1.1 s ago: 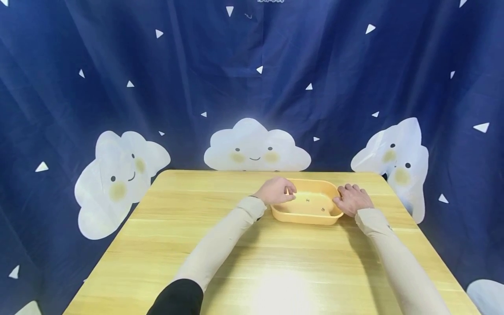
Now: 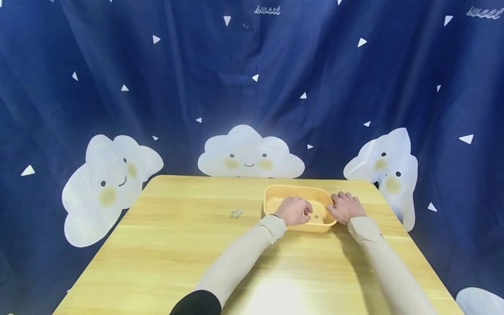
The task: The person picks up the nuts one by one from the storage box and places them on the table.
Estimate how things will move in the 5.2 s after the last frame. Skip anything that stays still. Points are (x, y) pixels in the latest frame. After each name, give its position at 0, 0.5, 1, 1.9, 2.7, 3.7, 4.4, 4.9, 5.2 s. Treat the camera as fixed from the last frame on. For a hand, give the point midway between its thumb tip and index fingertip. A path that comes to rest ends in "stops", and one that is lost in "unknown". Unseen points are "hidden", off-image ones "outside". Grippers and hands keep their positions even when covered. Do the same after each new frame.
left hand: (309, 216) (315, 216) (321, 216) (314, 220) (313, 218) (306, 216) (304, 216) (299, 214) (295, 211)

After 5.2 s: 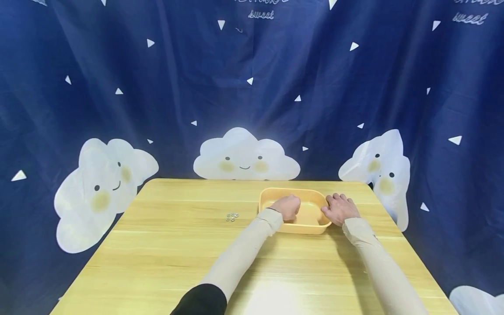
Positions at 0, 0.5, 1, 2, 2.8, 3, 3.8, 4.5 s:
left hand: (291, 213) (285, 209) (283, 208) (269, 203) (249, 203) (240, 205) (240, 215) (239, 217)

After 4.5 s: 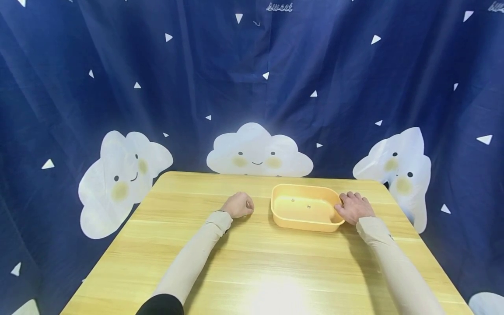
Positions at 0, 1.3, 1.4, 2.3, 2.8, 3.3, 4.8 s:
left hand: (251, 212) (250, 194) (254, 195) (289, 196) (292, 201) (294, 203) (287, 206)

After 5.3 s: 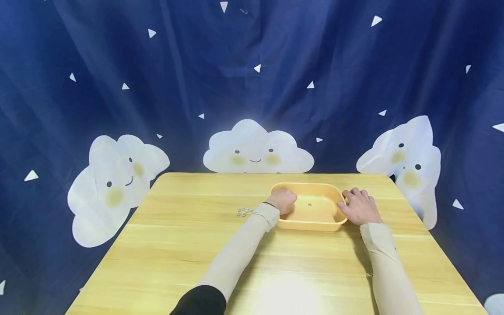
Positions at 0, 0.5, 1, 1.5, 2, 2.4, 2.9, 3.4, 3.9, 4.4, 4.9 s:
small silver hex nut: hidden hidden hidden hidden hidden hidden hidden (272, 200) (267, 200) (257, 204) (251, 210)
left hand: (288, 205) (289, 209) (287, 208) (286, 208) (284, 207) (281, 210) (281, 206) (276, 204) (268, 202) (258, 205) (249, 212)

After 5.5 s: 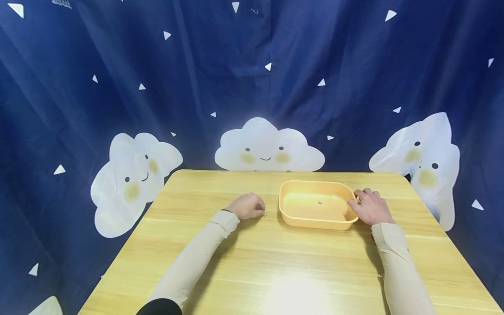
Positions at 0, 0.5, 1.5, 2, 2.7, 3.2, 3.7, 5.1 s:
left hand: (263, 214) (262, 216) (258, 213) (259, 195) (280, 196) (292, 199) (302, 200) (322, 216)

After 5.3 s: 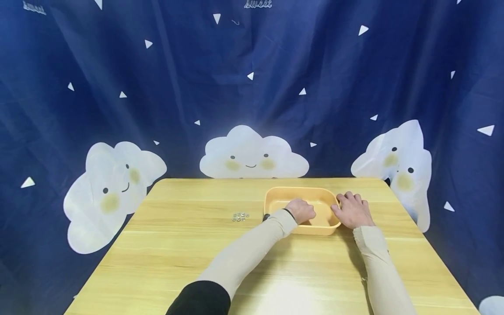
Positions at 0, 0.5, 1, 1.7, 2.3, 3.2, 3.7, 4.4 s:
left hand: (306, 220) (304, 217) (300, 216) (298, 214) (287, 212) (269, 202) (258, 201) (247, 214)

